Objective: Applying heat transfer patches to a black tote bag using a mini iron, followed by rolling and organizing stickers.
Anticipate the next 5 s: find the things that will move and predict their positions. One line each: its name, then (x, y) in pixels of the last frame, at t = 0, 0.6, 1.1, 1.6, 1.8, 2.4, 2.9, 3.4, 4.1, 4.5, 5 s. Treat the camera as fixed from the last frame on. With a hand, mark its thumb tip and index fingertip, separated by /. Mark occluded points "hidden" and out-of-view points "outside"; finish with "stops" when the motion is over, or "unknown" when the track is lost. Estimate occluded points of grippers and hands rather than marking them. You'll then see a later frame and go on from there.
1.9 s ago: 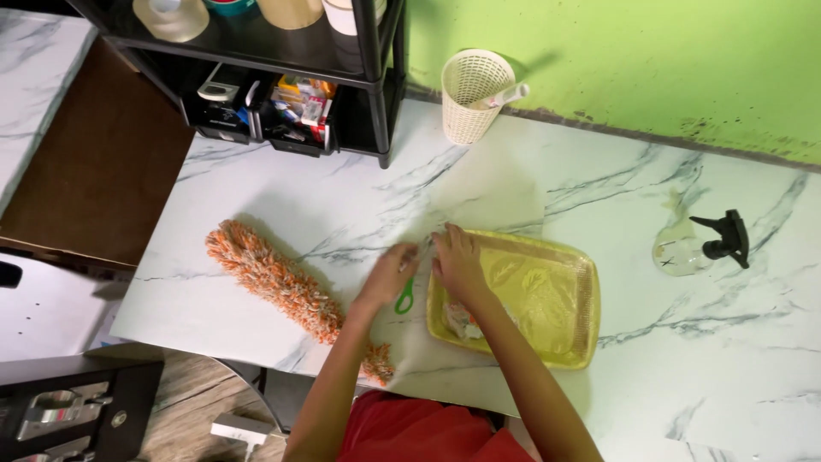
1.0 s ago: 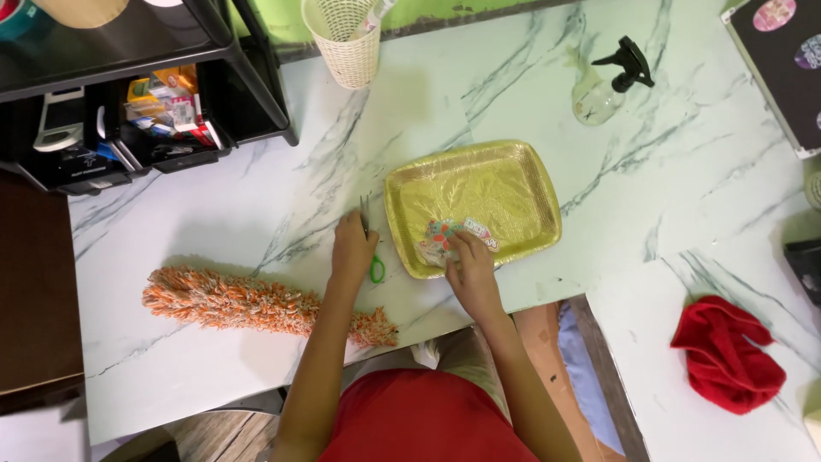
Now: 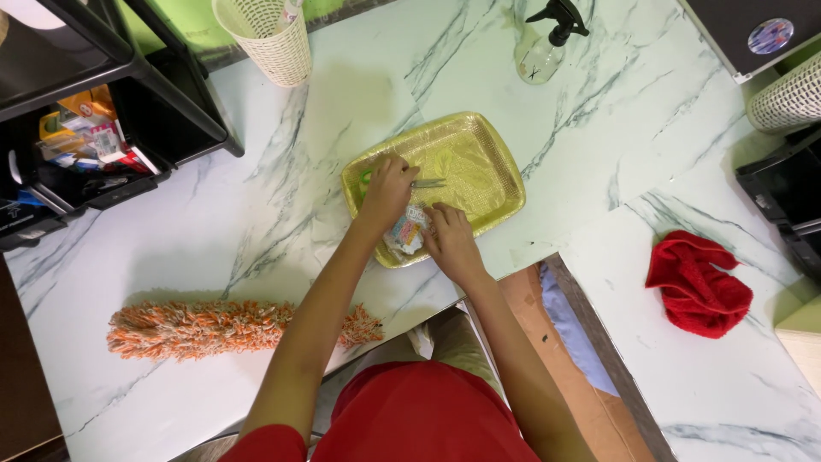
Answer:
gold rectangular tray: (434, 189) (434, 189) (440, 187) (569, 185) (617, 186) (661, 176) stops
green-handled scissors: (395, 181) (647, 153) stops
bunch of colorful stickers: (408, 231) (406, 230) (423, 225) (423, 225) (423, 225) (615, 186) (596, 189) (604, 193) (603, 192) (612, 187) (618, 175)
left hand: (406, 183)/(417, 169) (399, 252)/(402, 205) (399, 238)/(385, 208) (505, 212)/(521, 184) (544, 200)/(570, 176) (597, 176)/(625, 149) (593, 200)/(615, 168) (595, 201)/(617, 167) (604, 197)/(632, 174) (615, 199)/(647, 164) (624, 177)/(634, 157)
right hand: (425, 234)/(428, 210) (403, 257)/(410, 206) (477, 241)/(474, 216) (587, 244)/(589, 231) (631, 245)/(636, 235) (636, 206)/(657, 181) (603, 204)/(626, 179) (613, 202)/(640, 183) (607, 206)/(629, 187) (612, 197)/(633, 178) (626, 183)/(634, 177)

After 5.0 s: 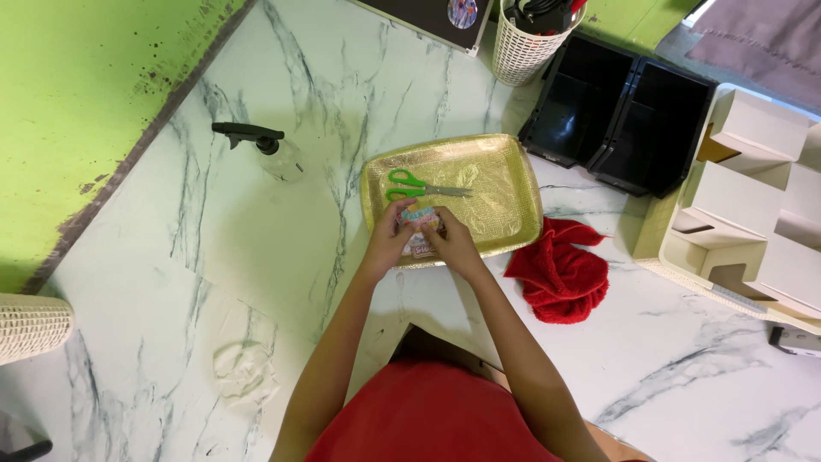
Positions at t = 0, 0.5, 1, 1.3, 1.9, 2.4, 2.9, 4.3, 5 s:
bunch of colorful stickers: (418, 218) (422, 219) (381, 225) (374, 238) (396, 243) (402, 247) (391, 248) (376, 248) (379, 259)
left hand: (417, 224)/(414, 201) (415, 216)/(416, 196) (367, 213)/(380, 196) (361, 227)/(372, 209) (386, 231)/(396, 214) (398, 239)/(407, 221) (384, 235)/(390, 217) (368, 239)/(373, 222) (369, 247)/(374, 231)
right hand: (424, 227)/(431, 213) (424, 218)/(423, 210) (427, 250)/(419, 234) (421, 274)/(412, 260) (412, 236)/(411, 224) (418, 229)/(420, 220) (430, 221)/(424, 217) (406, 248)/(408, 220) (401, 249)/(399, 239)

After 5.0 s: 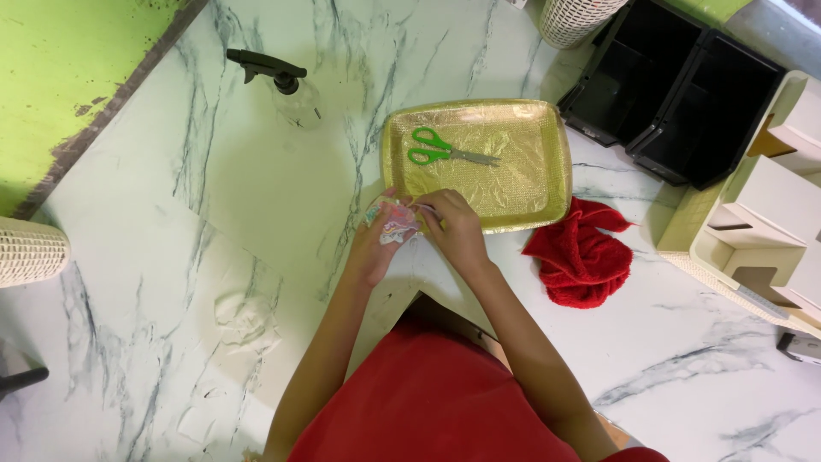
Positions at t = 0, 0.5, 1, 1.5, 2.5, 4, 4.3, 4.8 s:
bunch of colorful stickers: (394, 221) (373, 216) (381, 217) (427, 205) (583, 144) (596, 103) stops
left hand: (387, 208)/(392, 190) (365, 204)/(372, 186) (373, 205)/(381, 188) (429, 191)/(444, 175) (594, 130)/(608, 117) (502, 148)/(507, 141) (459, 164)/(460, 154) (457, 159)/(455, 159)
right hand: (422, 213)/(421, 202) (422, 247)/(415, 238) (426, 263)/(423, 256) (445, 219)/(448, 206) (600, 150)/(604, 133) (558, 140)/(558, 130) (472, 176)/(472, 151) (468, 176)/(470, 175)

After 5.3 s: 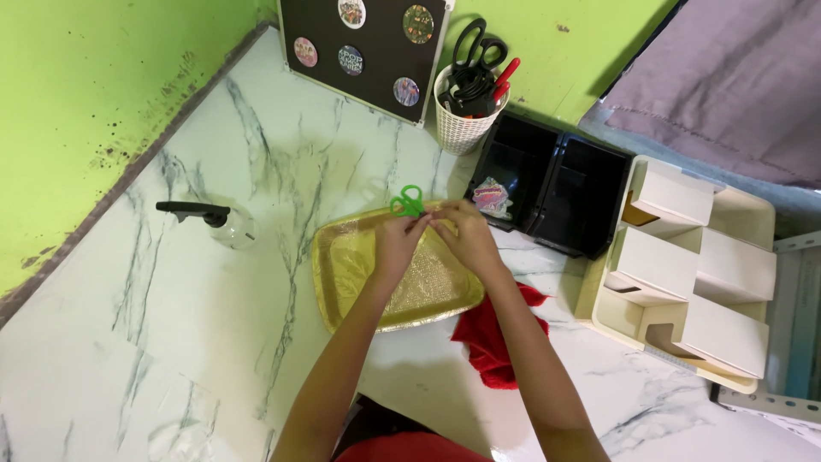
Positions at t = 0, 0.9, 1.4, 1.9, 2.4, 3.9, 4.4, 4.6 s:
gold rectangular tray: (399, 266) (399, 266) (396, 268) (394, 268) (389, 286) (374, 189) (382, 180) (382, 180)
green-handled scissors: (416, 210) (476, 75) (453, 102) stops
red cloth: (496, 339) (496, 339) (496, 339) (485, 350) (386, 314) (436, 315) (415, 299) (411, 300)
left hand: (428, 219)/(425, 213) (438, 182)/(439, 157) (353, 269)/(341, 247) (324, 296)/(315, 286) (313, 321)/(305, 308) (304, 192)/(298, 186) (307, 223)/(289, 208) (274, 245)/(223, 249)
right hand: (430, 224)/(433, 215) (484, 73)/(487, 71) (452, 256)/(464, 215) (502, 309)/(507, 287) (350, 296)/(351, 274) (453, 294)/(462, 263) (404, 322)/(399, 277) (395, 314)/(383, 283)

